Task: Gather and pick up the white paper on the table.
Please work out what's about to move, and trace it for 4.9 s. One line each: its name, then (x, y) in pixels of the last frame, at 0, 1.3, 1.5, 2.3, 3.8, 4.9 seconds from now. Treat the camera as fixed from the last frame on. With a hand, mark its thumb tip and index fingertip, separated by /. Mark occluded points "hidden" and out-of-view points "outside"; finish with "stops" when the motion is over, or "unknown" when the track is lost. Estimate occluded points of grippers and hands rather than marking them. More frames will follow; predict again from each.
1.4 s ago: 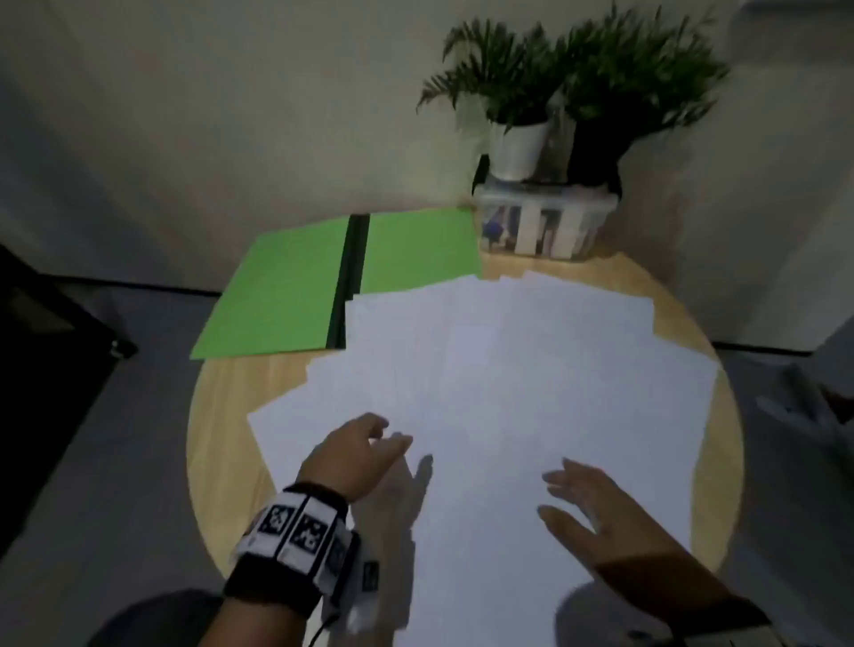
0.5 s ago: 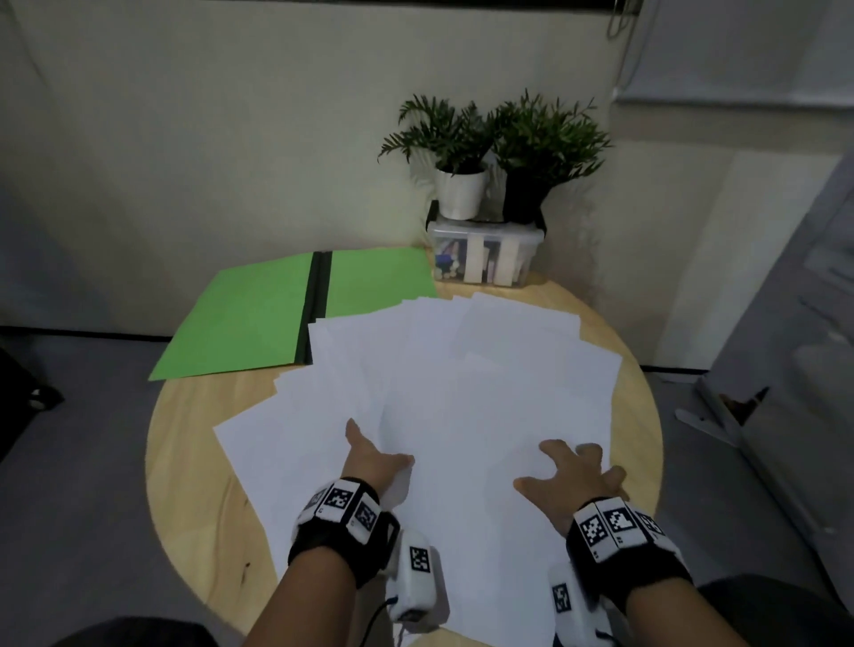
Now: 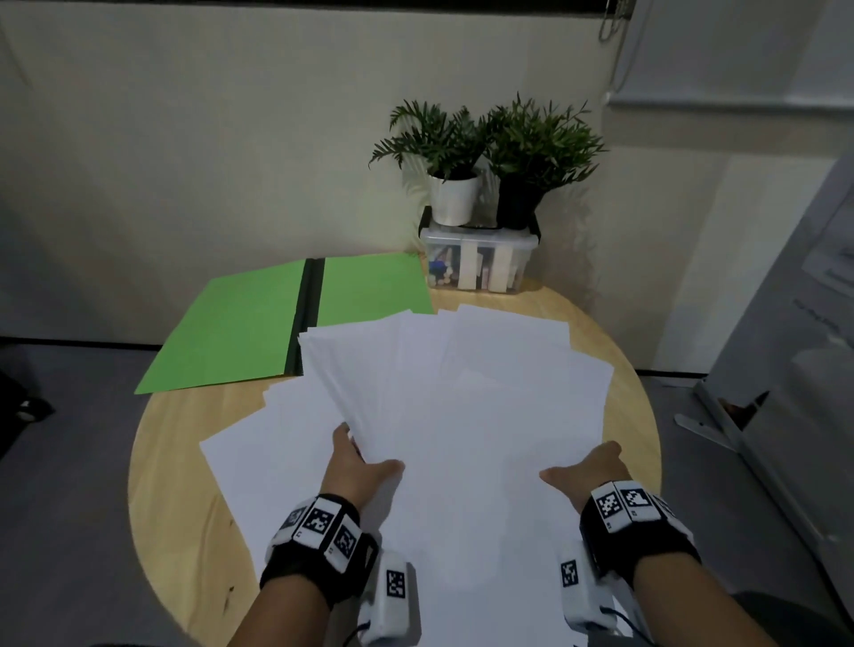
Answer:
stack of white paper: (460, 460) (466, 444) (483, 446) (445, 457) (435, 453) (441, 437)
left hand: (405, 465)/(369, 433) (413, 437)/(409, 423) (452, 447)/(437, 420) (310, 457)/(228, 454) (360, 434)/(359, 420) (386, 438)/(382, 433)
right hand: (539, 477)/(602, 462) (554, 425)/(580, 421) (545, 431)/(572, 428) (550, 431)/(570, 430) (513, 413)/(517, 428) (493, 424)/(527, 394)

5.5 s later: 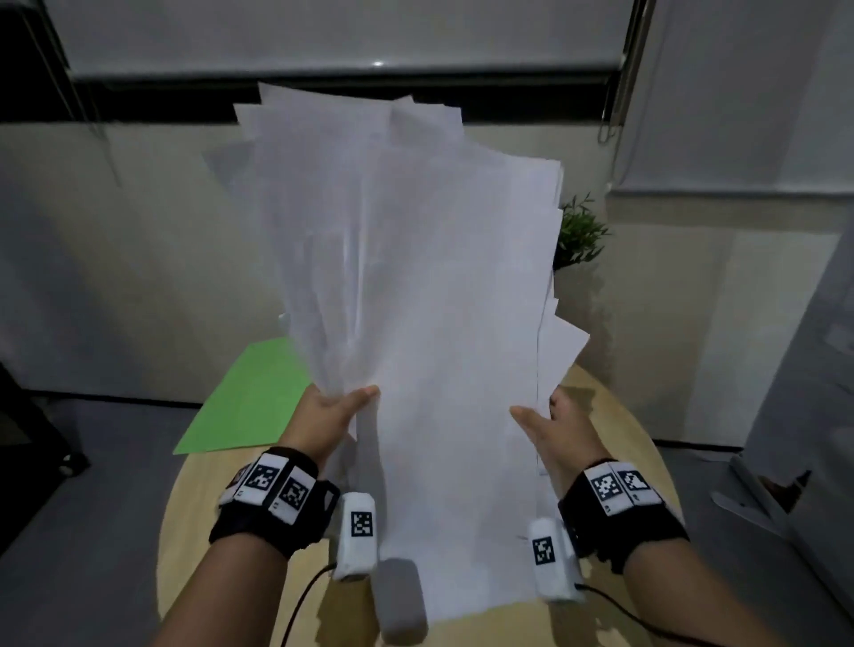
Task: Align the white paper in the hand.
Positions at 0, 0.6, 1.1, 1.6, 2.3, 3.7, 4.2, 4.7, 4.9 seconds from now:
stack of white paper: (434, 347) (469, 331) (464, 425) (450, 410) (474, 415) (469, 292) (453, 421) (451, 388) (453, 371)
left hand: (371, 390)/(371, 384) (403, 407)/(391, 384) (404, 420)/(389, 391) (386, 401)/(373, 393) (420, 584)/(358, 529) (361, 328)/(330, 305) (385, 410)/(376, 384) (389, 410)/(370, 373) (385, 396)/(380, 375)
right hand: (511, 410)/(515, 401) (558, 409)/(562, 402) (543, 420)/(566, 403) (511, 420)/(539, 399) (518, 439)/(533, 443) (530, 380)/(546, 383) (510, 426)/(519, 415) (505, 414)/(512, 410) (521, 392)/(523, 397)

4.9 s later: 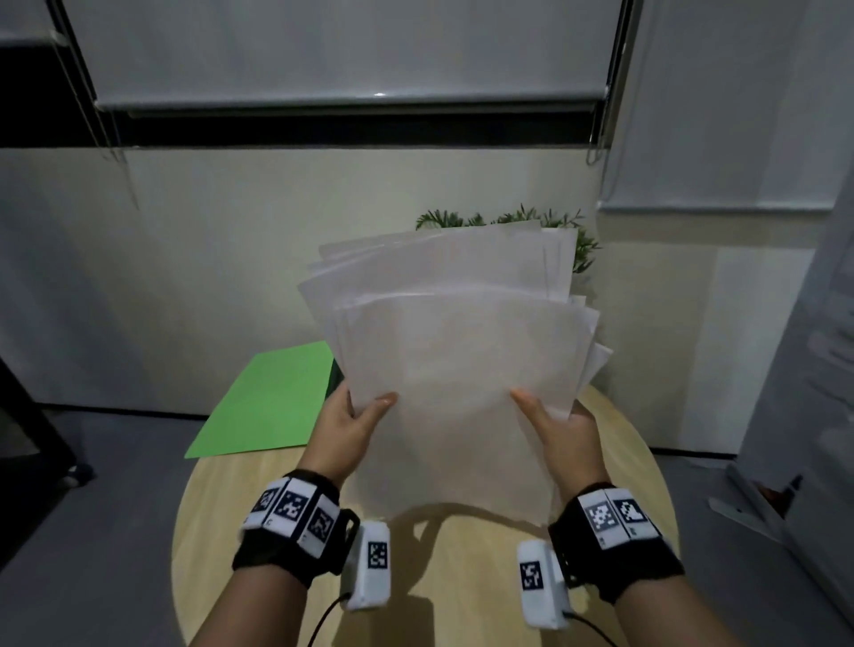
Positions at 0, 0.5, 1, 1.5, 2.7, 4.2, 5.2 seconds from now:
stack of white paper: (454, 374) (448, 381) (454, 399) (446, 402) (445, 417) (459, 433) (468, 445)
left hand: (391, 397)/(387, 378) (396, 427)/(398, 411) (407, 434)/(402, 416) (408, 440)/(404, 427) (408, 444)/(404, 429) (354, 286)/(357, 304) (530, 396)/(459, 285)
right hand: (517, 391)/(519, 396) (539, 405)/(534, 402) (521, 415)/(542, 401) (520, 272)/(583, 209) (386, 353)/(395, 294) (492, 458)/(499, 439) (487, 445)/(493, 442)

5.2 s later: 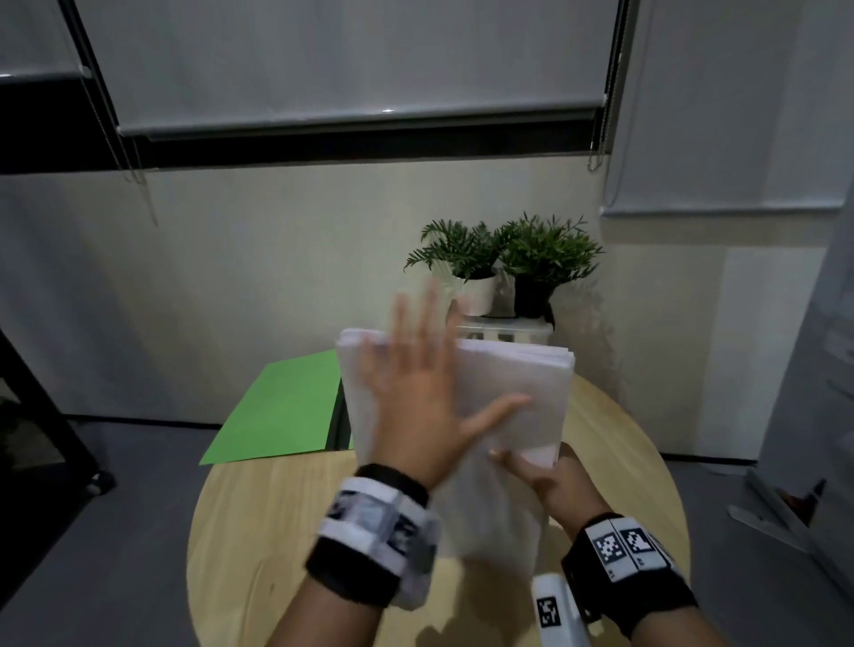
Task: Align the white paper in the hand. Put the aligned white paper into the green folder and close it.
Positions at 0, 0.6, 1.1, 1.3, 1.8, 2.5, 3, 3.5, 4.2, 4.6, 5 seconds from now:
stack of white paper: (467, 447) (457, 392) (468, 421) (464, 430) (468, 428) (509, 466) (494, 531) (471, 508) (467, 515) (512, 617) hidden
green folder with black spine: (291, 407) (291, 407) (291, 407) (291, 407) (291, 407) (329, 445) (381, 516) (380, 520) (362, 502) (484, 535) (471, 530)
left hand: (524, 397)/(454, 291) (414, 423)/(399, 406) (423, 458)/(410, 437) (423, 470)/(414, 446) (412, 426)/(411, 424) (367, 493)/(348, 462) (374, 579)/(399, 531) (275, 561)/(213, 556) (298, 446)/(290, 421) (493, 510)/(479, 510) outside/(446, 564)
right hand: (488, 448)/(494, 445) (497, 416)/(503, 412) (495, 449)/(504, 441) (493, 472)/(502, 455) (499, 476)/(502, 468) (536, 512)/(527, 500) (511, 562)/(531, 571) (501, 534)/(525, 538) (500, 535)/(524, 531) (541, 523)/(540, 540) (524, 547)/(529, 527)

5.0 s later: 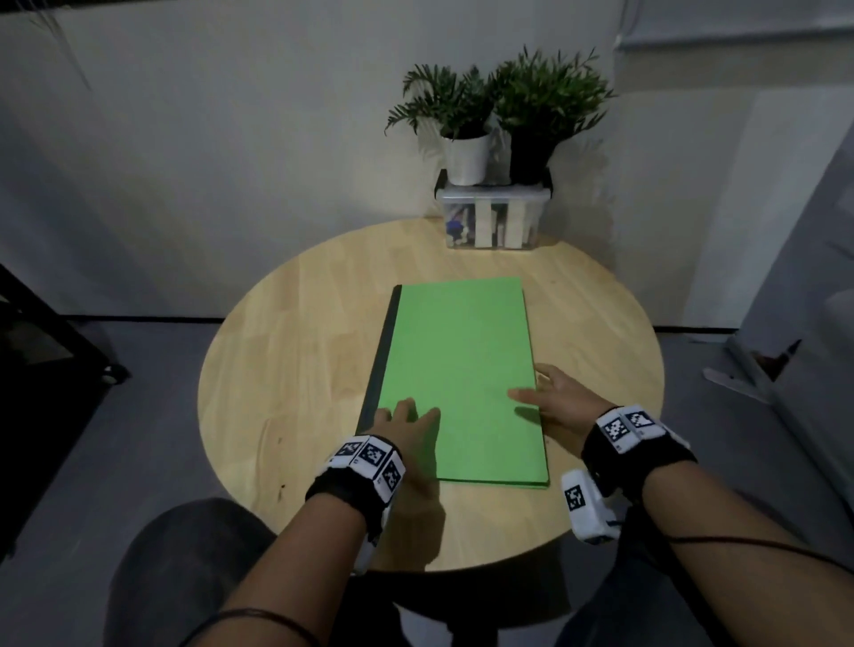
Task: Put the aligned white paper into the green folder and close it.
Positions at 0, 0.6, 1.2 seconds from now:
green folder with black spine: (456, 376) (373, 308) (372, 252)
left hand: (431, 489)/(437, 415) (386, 397)/(373, 361) (354, 329)/(363, 303)
right hand: (509, 395)/(514, 380) (431, 368)/(426, 347) (415, 319)/(420, 300)

